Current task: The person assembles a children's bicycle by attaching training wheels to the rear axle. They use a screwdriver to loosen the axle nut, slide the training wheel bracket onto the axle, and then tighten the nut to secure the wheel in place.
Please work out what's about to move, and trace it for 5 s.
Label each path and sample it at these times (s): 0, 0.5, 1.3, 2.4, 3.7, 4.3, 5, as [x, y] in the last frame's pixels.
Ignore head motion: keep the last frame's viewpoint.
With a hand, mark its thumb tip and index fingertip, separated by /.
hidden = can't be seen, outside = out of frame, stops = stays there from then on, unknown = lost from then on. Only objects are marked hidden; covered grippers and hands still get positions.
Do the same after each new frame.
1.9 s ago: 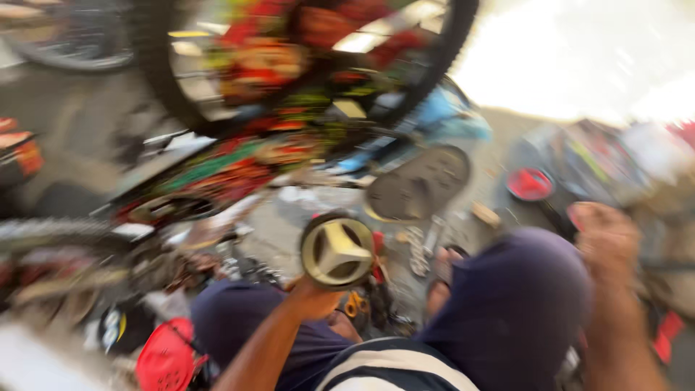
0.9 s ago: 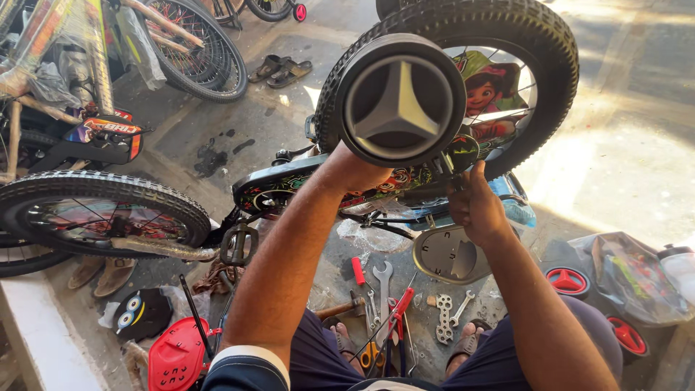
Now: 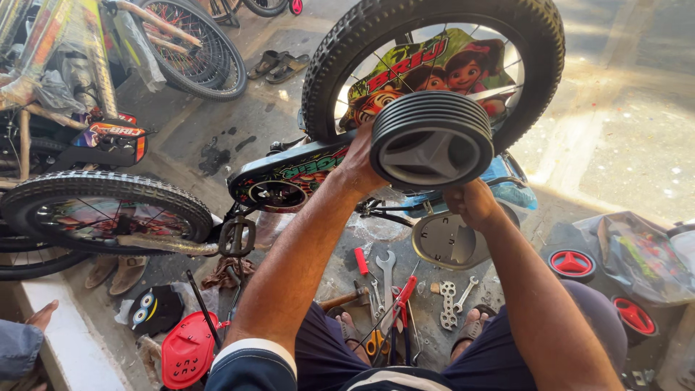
black training wheel with bracket: [431, 141] [436, 167] [448, 160] [470, 170] stops
small metal nut: hidden hidden [457, 235] [405, 217] [432, 145] [439, 148] [441, 145]
left hand: [425, 161]/[422, 126] [437, 159]/[443, 115] [410, 159]/[408, 125] [391, 214]/[397, 209] [396, 218]/[398, 214] stops
right hand: [455, 168]/[457, 188] [451, 174]/[448, 177] [472, 224]/[459, 224] [409, 223]/[413, 210] [429, 159]/[436, 150] [436, 158]/[450, 154] [439, 157]/[446, 147]

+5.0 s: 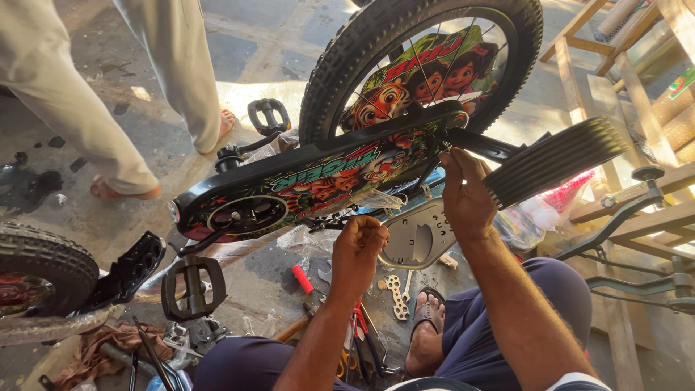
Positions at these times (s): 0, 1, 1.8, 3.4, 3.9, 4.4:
left hand: [385, 229]/[382, 226] [385, 231]/[381, 228] [388, 230]/[382, 227] [360, 228]/[357, 223] [361, 227]/[357, 225] [354, 233]/[348, 231]
right hand: [445, 158]/[453, 149] [437, 154]/[447, 149] [433, 150]/[446, 148] unknown

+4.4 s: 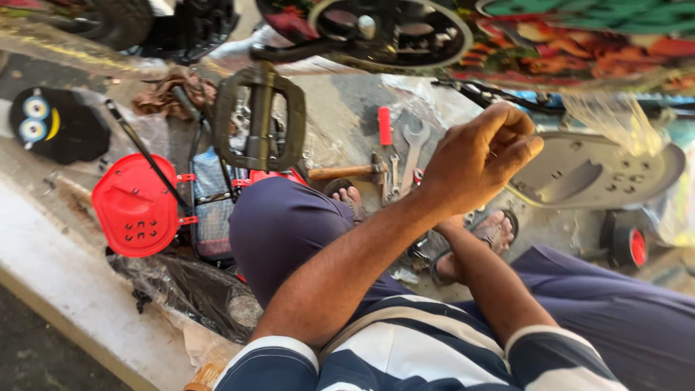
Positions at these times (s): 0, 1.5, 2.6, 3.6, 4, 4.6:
left hand: [539, 141]/[525, 130] outside outside outside outside outside
right hand: [418, 216]/[420, 203] outside outside outside outside [693, 136]/outside

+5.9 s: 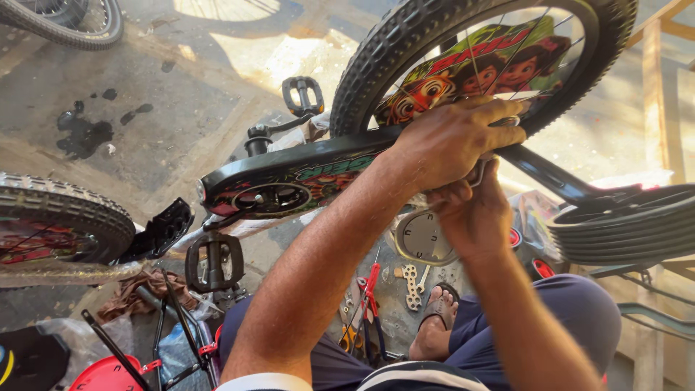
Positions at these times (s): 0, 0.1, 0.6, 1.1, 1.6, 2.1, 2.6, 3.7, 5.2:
metal crank socket wrench: [451, 193] [448, 190] [502, 164] [584, 147] [467, 187] [480, 171] [582, 140] [448, 186] [581, 145]
left hand: [485, 151]/[522, 131] [484, 149]/[521, 131] [492, 157]/[524, 135] [492, 160]/[520, 136] [482, 150]/[518, 133] [484, 152]/[519, 137] [489, 154]/[518, 134] [482, 152]/[511, 136] [476, 160]/[509, 136]
right hand: [504, 160]/[487, 158] [504, 166]/[479, 167] [501, 157]/[487, 158] [501, 170]/[503, 168] [473, 188]/[463, 196] [485, 168]/[473, 159] [489, 170]/[492, 160] [490, 169]/[466, 178] [483, 175]/[492, 169]

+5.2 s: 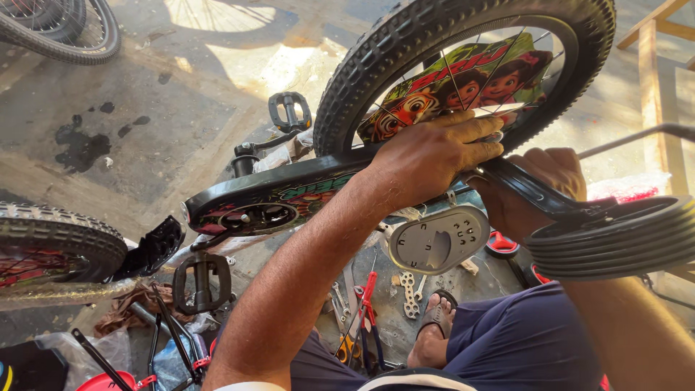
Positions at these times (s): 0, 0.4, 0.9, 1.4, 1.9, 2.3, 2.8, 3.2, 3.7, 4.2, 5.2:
metal crank socket wrench: [576, 156] [570, 159] [465, 200] [428, 205] [568, 167] [470, 201] [583, 155] [434, 203] [579, 160] [463, 196] [483, 172]
left hand: [467, 170]/[501, 146] [463, 165]/[497, 147] [469, 166]/[500, 148] [471, 165]/[502, 146] [469, 163]/[503, 144] [474, 162]/[502, 147] [466, 164]/[502, 145] [472, 167]/[503, 147] [467, 158]/[502, 142] stops
right hand: [475, 186]/[485, 180] [471, 177]/[485, 174] [471, 200]/[455, 204] [482, 179]/[457, 188] [499, 164]/[476, 177] [493, 192]/[468, 212] [486, 186]/[495, 177] [477, 188]/[460, 187] [488, 183]/[489, 176] [481, 192]/[460, 212] [473, 187]/[478, 186]

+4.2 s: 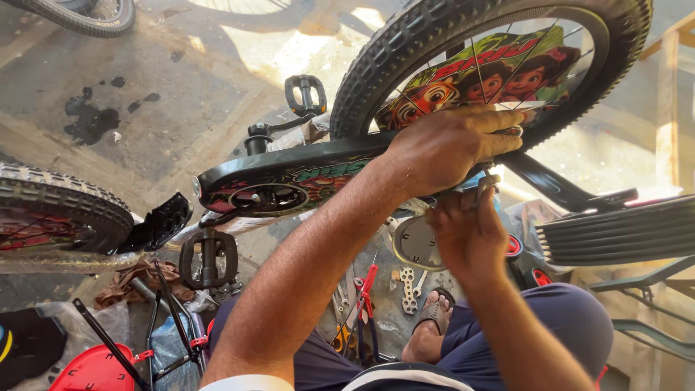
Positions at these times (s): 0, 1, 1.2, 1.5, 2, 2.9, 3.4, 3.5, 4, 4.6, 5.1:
metal crank socket wrench: [478, 189] [501, 166] [598, 165] [606, 155] [485, 187] [488, 169] [606, 148] [607, 173] [597, 173] [498, 165] [487, 165]
left hand: [494, 150]/[522, 137] [491, 149]/[527, 132] [490, 150]/[526, 133] [488, 148]/[526, 134] [490, 148]/[525, 134] [479, 140]/[522, 126] [497, 161]/[528, 131] [502, 163]/[528, 130] [511, 174]/[526, 133] [501, 158]/[522, 129] [498, 155]/[523, 129]
right hand: [498, 186]/[474, 205] [490, 180]/[495, 179] [494, 172]/[505, 166] [495, 169]/[506, 159] [492, 181]/[467, 198] [488, 179]/[484, 196] [503, 166]/[520, 165] [502, 162]/[511, 162] [505, 174]/[499, 171] [494, 174]/[492, 170] [493, 171]/[490, 156]

